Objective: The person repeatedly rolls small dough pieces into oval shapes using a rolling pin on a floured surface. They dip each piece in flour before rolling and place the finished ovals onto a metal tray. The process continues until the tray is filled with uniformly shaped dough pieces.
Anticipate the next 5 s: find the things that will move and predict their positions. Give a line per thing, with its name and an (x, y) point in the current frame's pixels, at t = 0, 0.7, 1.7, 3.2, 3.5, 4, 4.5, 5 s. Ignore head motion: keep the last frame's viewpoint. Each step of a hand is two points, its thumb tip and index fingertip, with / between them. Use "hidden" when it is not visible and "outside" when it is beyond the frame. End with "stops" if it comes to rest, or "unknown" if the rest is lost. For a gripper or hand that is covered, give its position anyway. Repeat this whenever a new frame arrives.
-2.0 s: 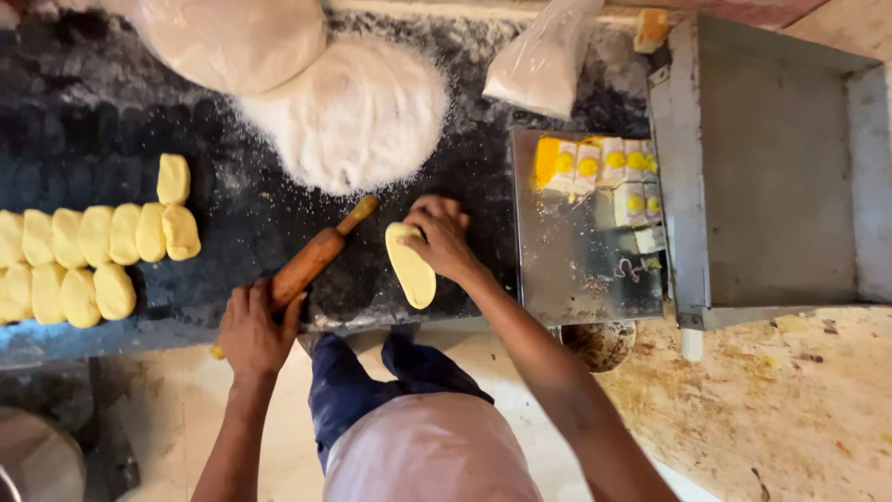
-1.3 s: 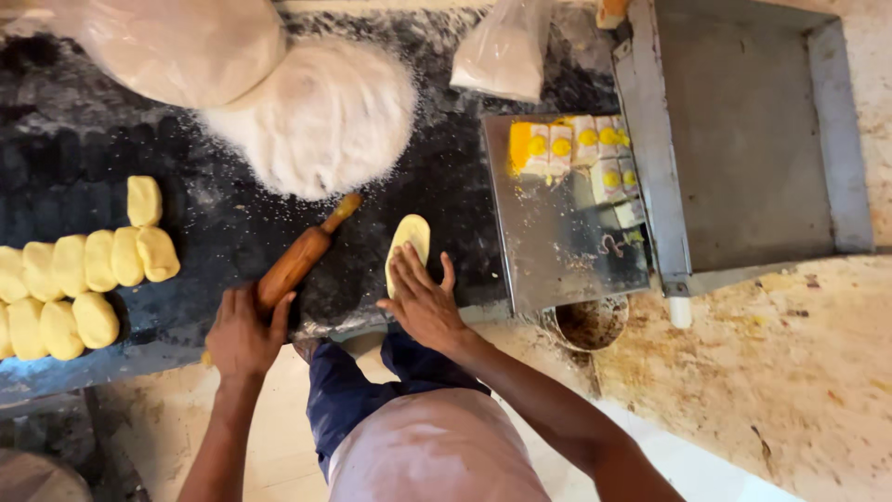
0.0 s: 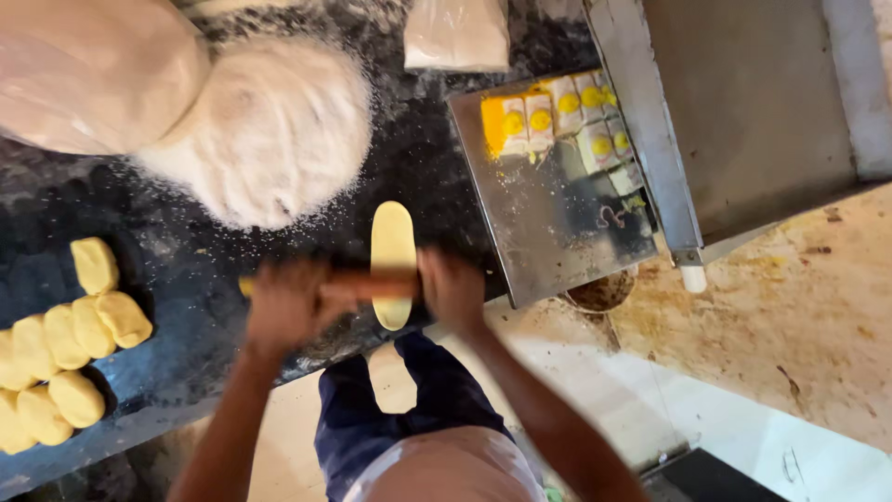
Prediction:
wooden rolling pin: (357, 284) (367, 313) (180, 346) (196, 353) (196, 353) (196, 353) (196, 353) (211, 337)
yellow dough piece: (393, 265) (393, 265) (249, 146) (483, 180) (764, 184) (730, 213) (752, 193) (752, 193)
yellow dough piece: (93, 265) (93, 265) (93, 265) (93, 265) (93, 265) (93, 265) (93, 265) (129, 254)
left hand: (349, 301)/(321, 260) (348, 334)/(335, 284) (177, 398)/(120, 387) (418, 203)/(425, 174) (708, 195)/(728, 151) (762, 180)/(779, 168) (276, 299)/(246, 298) (215, 361)/(176, 339)
right hand: (419, 259)/(423, 258) (423, 291)/(426, 280) (304, 203)/(284, 199) (559, 121)/(549, 112) (831, 156)/(816, 147) (818, 206)/(805, 191) (425, 142)/(441, 96) (121, 255)/(151, 234)

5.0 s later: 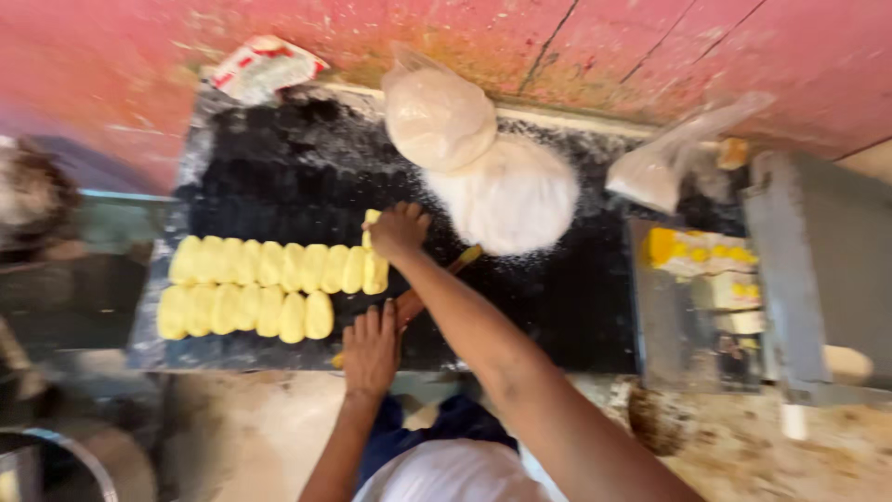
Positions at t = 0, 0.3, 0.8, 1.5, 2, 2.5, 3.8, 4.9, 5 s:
wooden rolling pin: (407, 307) (424, 304) (442, 314) (460, 297) (487, 301) (543, 291) (494, 310) (594, 317) (593, 330)
yellow dough piece: (372, 227) (421, 242) (552, 321) (534, 300) (552, 318) (552, 314) (550, 318) (571, 308) (571, 308)
left hand: (404, 325)/(388, 298) (422, 328)/(403, 299) (429, 336)/(415, 304) (444, 324)/(422, 298) (471, 323)/(444, 301) (521, 289)/(486, 282) (456, 329)/(428, 313) (529, 337)/(515, 298) (518, 355)/(510, 320)
right hand: (367, 226)/(387, 220) (425, 244)/(433, 228) (536, 327)/(557, 308) (519, 296)/(539, 281) (540, 265)/(562, 235) (553, 248)/(552, 248) (545, 305)/(545, 297) (578, 308)/(580, 316) (577, 340)/(581, 348)

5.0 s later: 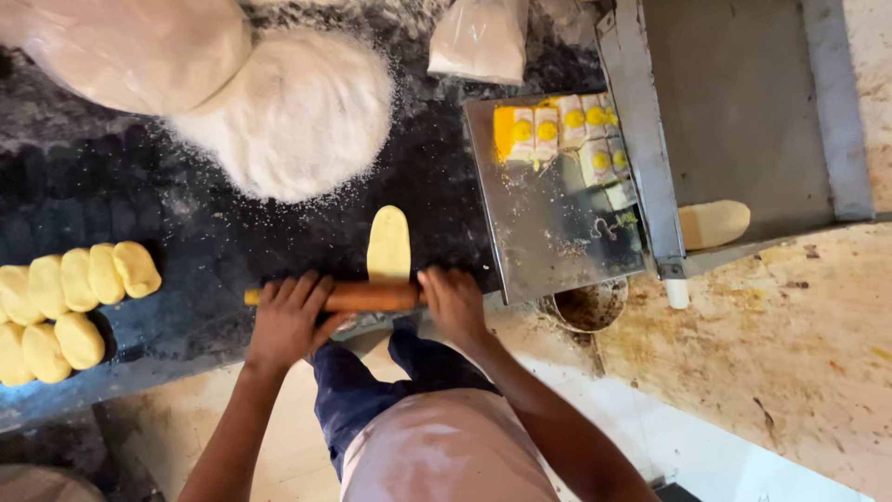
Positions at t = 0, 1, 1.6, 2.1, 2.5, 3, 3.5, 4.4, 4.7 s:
wooden rolling pin: (355, 296) (293, 289) (9, 292) outside stops
yellow dough piece: (389, 254) (389, 254) (369, 156) (352, 95) (334, 124) (342, 149) (269, 143) (751, 205) (732, 178)
left hand: (349, 319)/(329, 283) (287, 318)/(255, 299) (189, 292)/(131, 270) (174, 266)/(135, 236) (208, 247)/(185, 214) (358, 153)/(367, 116) (216, 145)/(246, 131) (709, 205)/(729, 175) (703, 164)/(705, 158)
right hand: (421, 281)/(432, 287) (422, 227)/(428, 197) (387, 107)/(385, 96) (364, 168)/(359, 159) (344, 184)/(328, 164) (331, 216)/(317, 197) (288, 100)/(283, 94) (758, 189)/(767, 181) (759, 200)/(760, 186)

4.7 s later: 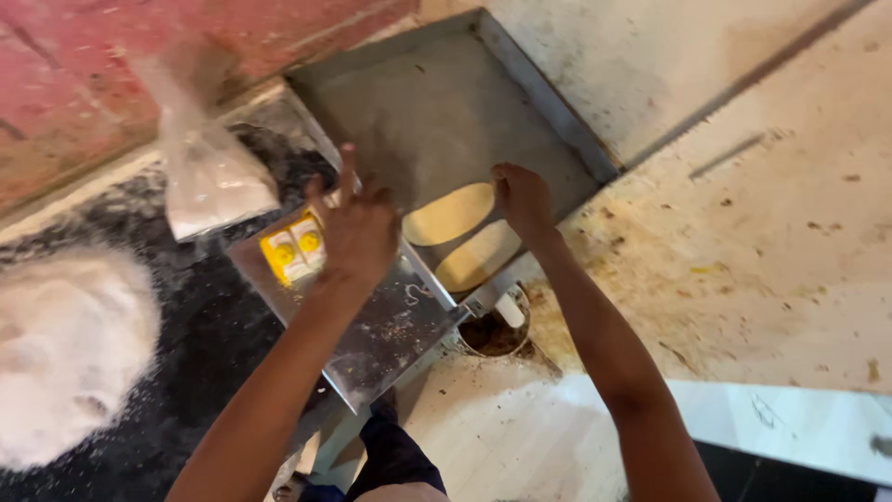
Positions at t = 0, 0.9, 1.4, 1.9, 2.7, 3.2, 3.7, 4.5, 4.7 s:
yellow dough piece: outside outside outside (161, 469) (125, 479) (151, 497) (169, 446) stops
left hand: (382, 214)/(384, 207) outside outside outside outside outside outside outside outside
right hand: (499, 187)/(493, 177) outside outside/(99, 458) (200, 473)/(197, 424) (122, 482)/(131, 430) (131, 441)/(118, 391) (134, 397)/(156, 390) (207, 455)/(208, 444) (153, 439)/(146, 409)

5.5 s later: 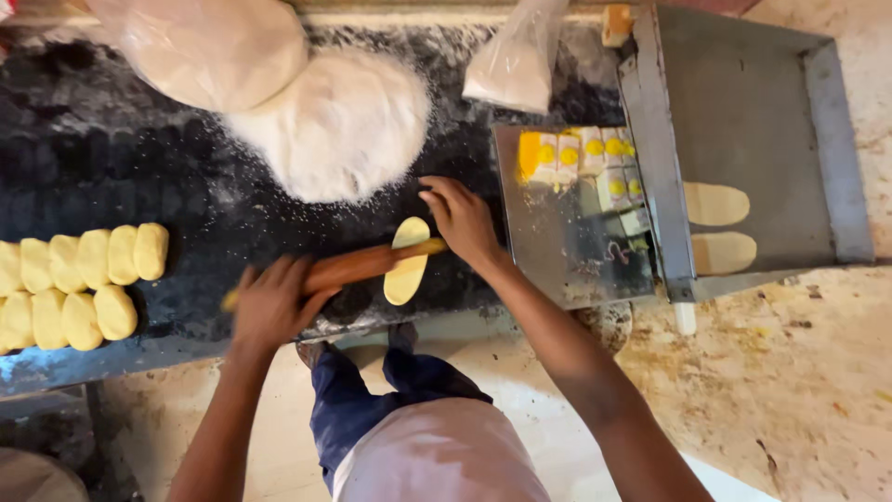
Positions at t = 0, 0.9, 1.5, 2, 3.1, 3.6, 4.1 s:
wooden rolling pin: (339, 271) (380, 214) (373, 233) (305, 298) (195, 291) stops
yellow dough piece: (406, 261) (406, 261) (406, 261) (406, 261) (355, 125) (338, 174) (326, 147)
left hand: (332, 293)/(304, 257) (366, 192)/(346, 168) (352, 222)/(337, 203) (289, 320)/(265, 287) (159, 301)/(110, 277) (204, 274)/(185, 243) (290, 198)/(272, 175)
right hand: (428, 198)/(429, 184) (454, 173)/(457, 179) (444, 198)/(447, 201) (438, 231)/(446, 214) (371, 191)/(359, 174) (340, 224)/(330, 217) (359, 112)/(352, 117)

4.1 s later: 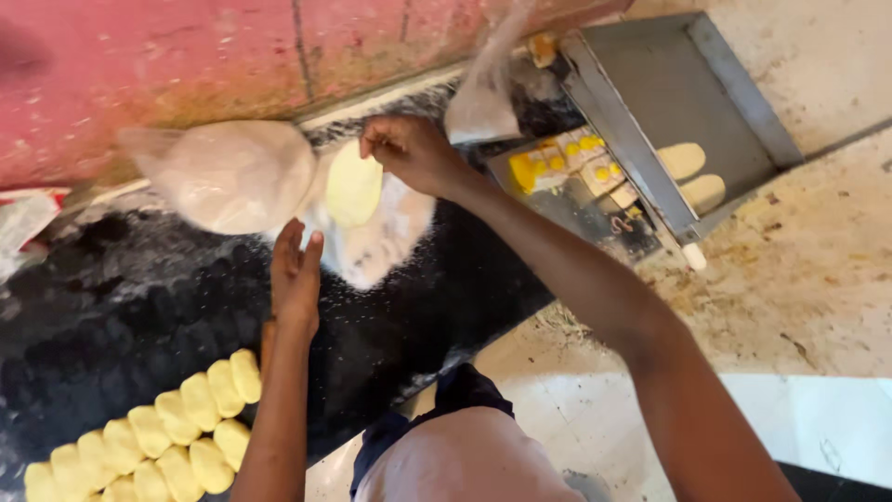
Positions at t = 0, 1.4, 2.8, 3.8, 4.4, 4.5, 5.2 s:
wooden rolling pin: (268, 356) (268, 356) (268, 356) (271, 336) (332, 337) (331, 332) (395, 312)
yellow dough piece: (353, 183) (681, 142) stops
yellow dough piece: (40, 484) hidden outside (434, 285) (422, 306) stops
left hand: (318, 236)/(295, 220) (500, 95)/(479, 89) outside (287, 357)/(250, 366) (342, 357)/(302, 348) (342, 357)/(302, 347) (387, 311)/(357, 310)
right hand: (372, 149)/(367, 154) (655, 67)/(638, 78) (341, 314)/(342, 286) (415, 301)/(429, 271) (406, 307)/(426, 245) (409, 283)/(427, 226) (406, 236)/(415, 241)

